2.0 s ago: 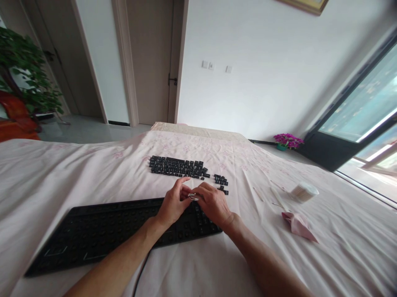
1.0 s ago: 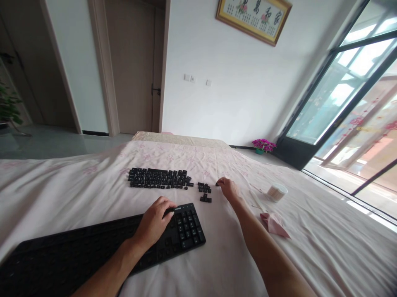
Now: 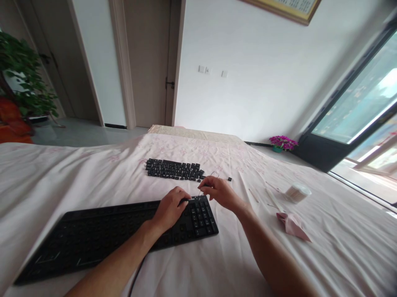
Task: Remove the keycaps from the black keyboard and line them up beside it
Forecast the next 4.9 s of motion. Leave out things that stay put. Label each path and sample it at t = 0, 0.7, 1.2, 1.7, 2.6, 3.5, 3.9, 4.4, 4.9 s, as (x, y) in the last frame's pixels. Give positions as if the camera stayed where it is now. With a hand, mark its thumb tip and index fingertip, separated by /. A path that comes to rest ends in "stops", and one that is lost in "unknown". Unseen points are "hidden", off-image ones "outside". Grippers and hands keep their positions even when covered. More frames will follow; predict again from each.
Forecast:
wire keycap puller: (209, 180) (193, 200) (196, 199) (198, 199) (194, 195) (214, 180) (220, 177) (228, 172) (235, 168)
black keycap: hidden hidden hidden hidden (185, 199) (208, 183) (236, 181) stops
left hand: (186, 202)/(192, 201) (186, 202)/(192, 202) (194, 204)/(195, 206) (196, 200)/(196, 207) (192, 201)/(195, 194) (191, 198)/(193, 185) (190, 199)/(195, 190) stops
right hand: (202, 188)/(200, 188) (194, 199)/(191, 205) (196, 196)/(195, 205) (202, 199)/(199, 208) (201, 203)/(192, 201) (211, 183)/(209, 183) (240, 181)/(238, 180) (237, 180)/(236, 179) (234, 170)/(225, 177)

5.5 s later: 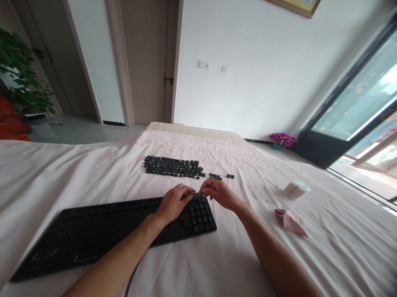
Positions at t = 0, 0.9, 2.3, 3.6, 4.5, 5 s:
wire keycap puller: (201, 191) (201, 195) (199, 181) hidden (222, 175) (205, 193)
black keycap: hidden hidden (192, 193) (238, 177) stops
left hand: (190, 197)/(196, 194) (200, 197)/(199, 203) (194, 197)/(195, 180) (193, 195)/(196, 180) (194, 197)/(200, 192) (194, 198)/(200, 195)
right hand: (204, 190)/(201, 193) (204, 193)/(202, 202) (202, 185)/(196, 184) (241, 177)/(240, 177) (212, 179)/(208, 180) (205, 193)/(204, 194)

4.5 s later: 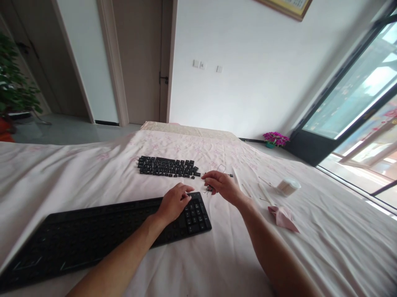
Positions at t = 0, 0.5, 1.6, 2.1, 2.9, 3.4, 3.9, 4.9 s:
wire keycap puller: (216, 174) (200, 193) (197, 195) (199, 195) (200, 194) (200, 188) (199, 185) (207, 187)
black keycap: hidden hidden hidden hidden hidden (195, 191) (197, 190) (236, 177)
left hand: (188, 197)/(194, 192) (189, 198)/(194, 195) (190, 198)/(194, 197) (189, 199)/(195, 197) (204, 197)/(200, 201) (198, 195)/(201, 188) (197, 192)/(196, 177) (196, 192)/(199, 183)
right hand: (207, 179)/(203, 179) (200, 192)/(198, 193) (195, 196)/(193, 197) (200, 195)/(198, 197) (202, 191)/(201, 200) (205, 186)/(199, 190) (200, 189)/(199, 190) (240, 177)/(239, 176)

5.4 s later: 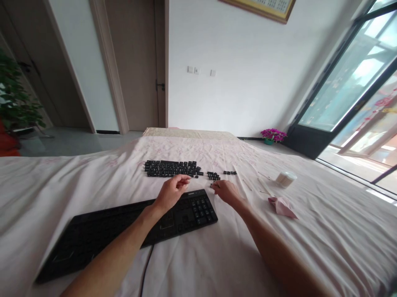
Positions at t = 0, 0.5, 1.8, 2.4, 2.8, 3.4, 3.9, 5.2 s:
black keyboard: (135, 225) (139, 226) (130, 219) (129, 215) stops
wire keycap puller: (214, 185) hidden (206, 190) (191, 195) (185, 199) (183, 197) (188, 199) hidden
left hand: (186, 186)/(189, 180) (152, 202)/(154, 201) (163, 198)/(168, 196) (182, 198)/(187, 197) (183, 203)/(186, 203) (188, 202)/(184, 205) (191, 202)/(187, 205) (184, 198)/(187, 187)
right hand: (214, 185)/(216, 192) (209, 194)/(209, 195) (206, 191)/(205, 192) (193, 188)/(190, 195) (186, 199)/(185, 202) (183, 199)/(182, 203) (190, 197)/(188, 202) (225, 171)/(224, 173)

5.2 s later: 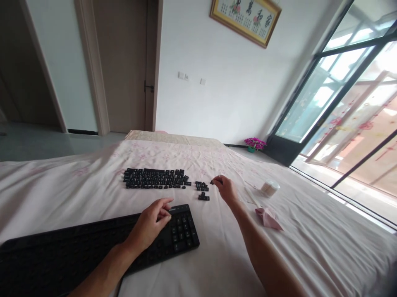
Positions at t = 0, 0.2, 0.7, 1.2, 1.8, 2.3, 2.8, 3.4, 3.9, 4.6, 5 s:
wire keycap puller: hidden hidden hidden (203, 177) (180, 208) (182, 206) (178, 216) (174, 212) (177, 209) hidden hidden
black keycap: hidden hidden hidden hidden hidden hidden hidden (165, 217) (171, 212) (218, 183) (220, 186)
left hand: (169, 215)/(173, 201) (169, 215)/(174, 203) (169, 215)/(176, 212) (168, 217)/(175, 213) (169, 217)/(175, 214) (173, 222)/(175, 223) (179, 217)/(177, 224) (178, 217)/(179, 214) (172, 214)/(173, 197) (173, 217)/(178, 203) (174, 217)/(180, 207)
right hand: (214, 181)/(213, 183) (219, 183)/(218, 185) (216, 183)/(216, 184) (200, 179)/(194, 187) (180, 203)/(175, 210) (178, 210)/(171, 217) (181, 216)/(177, 225) (182, 214)/(173, 217) (176, 211)/(176, 211) (221, 183)/(221, 183) (223, 185)/(222, 185)

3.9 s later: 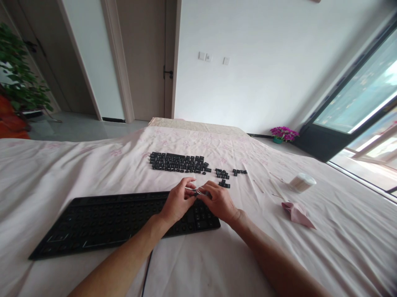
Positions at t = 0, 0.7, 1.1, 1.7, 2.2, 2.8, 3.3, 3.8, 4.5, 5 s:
wire keycap puller: (200, 192) hidden hidden (245, 166) (211, 192) (205, 195) (209, 195) (209, 198) (211, 197) (200, 190)
black keycap: (196, 194) (242, 172) (243, 175) stops
left hand: (195, 197)/(196, 181) (196, 199)/(201, 187) (196, 199)/(202, 191) (195, 201)/(203, 193) (194, 203)/(203, 197) (194, 202)/(203, 201) (205, 203)/(204, 202) (208, 198)/(205, 204) (204, 197)/(205, 198) (201, 195)/(198, 180)
right hand: (199, 194)/(198, 195) (244, 172)/(244, 173) (245, 175)/(244, 175) (244, 166)/(237, 171) (210, 189)/(210, 190) (205, 198)/(205, 199) (206, 195)/(205, 201) (209, 200)/(207, 206) (205, 194)/(204, 199) (204, 192)/(202, 194)

